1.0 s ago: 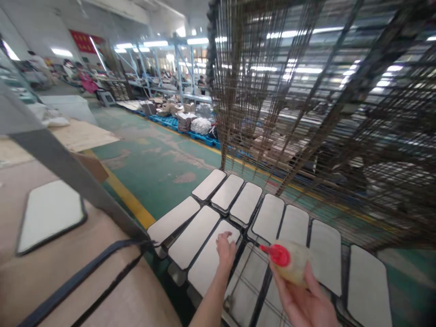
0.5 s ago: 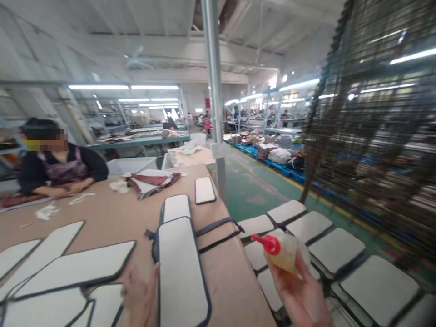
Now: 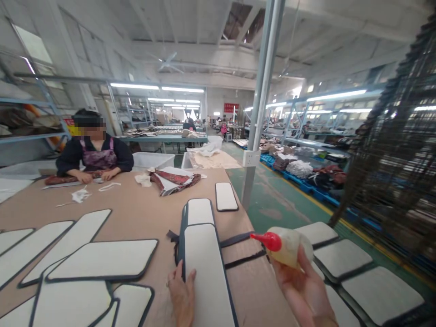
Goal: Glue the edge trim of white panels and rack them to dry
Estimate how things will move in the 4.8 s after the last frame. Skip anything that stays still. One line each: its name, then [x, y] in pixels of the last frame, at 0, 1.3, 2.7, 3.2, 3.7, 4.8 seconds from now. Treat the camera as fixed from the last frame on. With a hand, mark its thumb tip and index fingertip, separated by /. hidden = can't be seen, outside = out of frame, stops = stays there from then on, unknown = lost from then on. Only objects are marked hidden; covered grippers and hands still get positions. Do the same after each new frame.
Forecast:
glue squeeze bottle with red nozzle: [287, 247] outside outside outside outside outside
long white panel with dark trim: [207, 278] outside hidden outside outside outside
left hand: [188, 268]/[180, 262] outside unknown
right hand: [296, 243]/[288, 234] outside unknown

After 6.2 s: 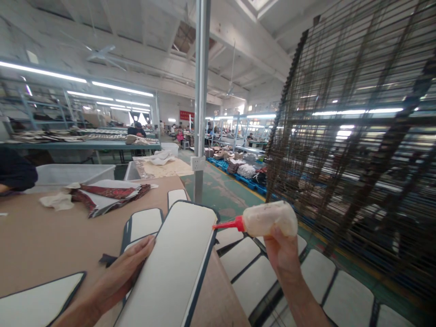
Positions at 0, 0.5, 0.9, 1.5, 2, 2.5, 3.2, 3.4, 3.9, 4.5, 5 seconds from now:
glue squeeze bottle with red nozzle: [266, 220] [261, 220] [259, 221] [258, 224] [260, 227] [260, 235] [271, 217] [264, 210] [265, 213] [261, 207] [260, 207]
long white panel with dark trim: [172, 270] [167, 273] [166, 275] [167, 270] [168, 266] [169, 264] [166, 263] [173, 267] [173, 270] [171, 279] [173, 282]
left hand: [161, 241]/[164, 242] [160, 239]/[163, 238] [158, 241]/[161, 240] [167, 227]/[164, 233] [174, 214]/[174, 217] [178, 206]/[176, 209] [173, 218]/[171, 220] [173, 226]/[170, 231] [172, 228]/[172, 232] [174, 232]/[172, 236] [176, 235]/[173, 240]
right hand: [274, 223]/[277, 210] [267, 222]/[269, 210] [267, 222]/[268, 207] [267, 226]/[267, 212] [269, 228]/[268, 207] [270, 235]/[265, 211] [282, 216]/[278, 197] [272, 212]/[273, 193] [271, 213]/[273, 196] [267, 205]/[268, 195] [266, 204]/[267, 196]

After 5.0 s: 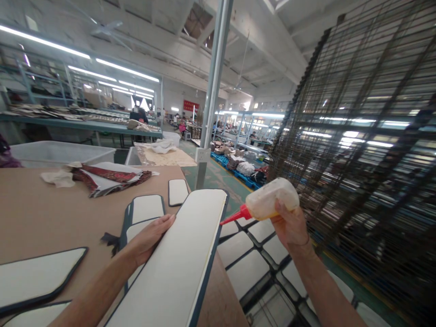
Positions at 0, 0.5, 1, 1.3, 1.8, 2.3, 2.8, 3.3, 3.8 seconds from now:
glue squeeze bottle with red nozzle: [268, 201] [277, 205] [279, 209] [278, 212] [274, 223] [270, 233] [269, 244] [265, 254] [265, 259]
long white panel with dark trim: [178, 262] [181, 267] [181, 270] [179, 270] [173, 273] [171, 268] [170, 266] [168, 264] [168, 255]
left hand: [183, 220]/[179, 224] [187, 224]/[185, 223] [188, 223]/[184, 226] [187, 223]/[183, 225] [185, 215]/[177, 221] [182, 208]/[175, 214] [180, 206]/[176, 209] [177, 205]/[174, 206] [173, 200]/[174, 202]
right hand: [276, 198]/[275, 192] [286, 204]/[285, 198] [288, 208]/[286, 203] [287, 210]/[285, 204] [284, 222]/[283, 209] [281, 233]/[276, 216] [281, 246]/[277, 226] [277, 257]/[268, 230] [277, 261]/[267, 226]

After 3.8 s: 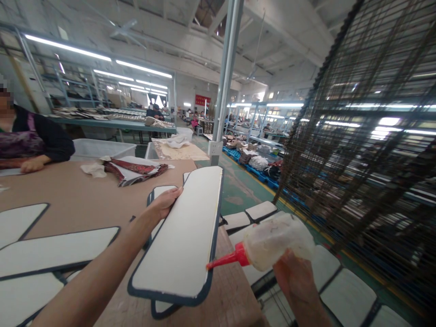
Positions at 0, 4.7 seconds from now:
glue squeeze bottle with red nozzle: [275, 243] [348, 226]
right hand: [286, 245]/[278, 214] [370, 232]/[354, 216]

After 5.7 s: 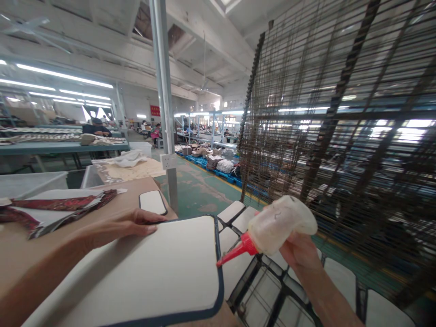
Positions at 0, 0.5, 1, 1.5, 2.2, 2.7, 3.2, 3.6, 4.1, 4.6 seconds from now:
glue squeeze bottle with red nozzle: [278, 226] [277, 230] [276, 229] [273, 231] [267, 223] [265, 223] [263, 229] [260, 234] [260, 241] [260, 251]
long white panel with dark trim: [143, 274] [140, 272] [141, 264] [153, 253] [169, 248] [174, 247] [175, 250] [173, 252] [179, 251] [183, 250]
left hand: [158, 227]/[171, 221] [156, 227]/[168, 223] [151, 226]/[162, 220] [157, 224]/[166, 218] [165, 225]/[172, 218] [169, 224]/[175, 218] [173, 222]/[176, 215] [176, 216]/[178, 211] [180, 209]/[180, 204] [183, 205]/[183, 201]
right hand: [288, 229]/[277, 203] [288, 232]/[276, 200] [285, 231]/[277, 201] [278, 234]/[282, 214] [272, 224]/[278, 210] [270, 225]/[277, 210] [268, 231]/[273, 214] [267, 234]/[270, 217] [268, 243]/[271, 223] [267, 254]/[272, 232]

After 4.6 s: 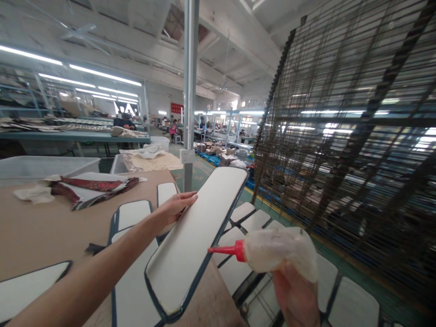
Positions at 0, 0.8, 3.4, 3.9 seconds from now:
glue squeeze bottle with red nozzle: [275, 251] [288, 266] [337, 305] outside
long white panel with dark trim: [198, 239] [205, 226] hidden [304, 305]
right hand: [283, 254]/[289, 234] [300, 268]/[294, 244] [322, 304]/[357, 300] outside

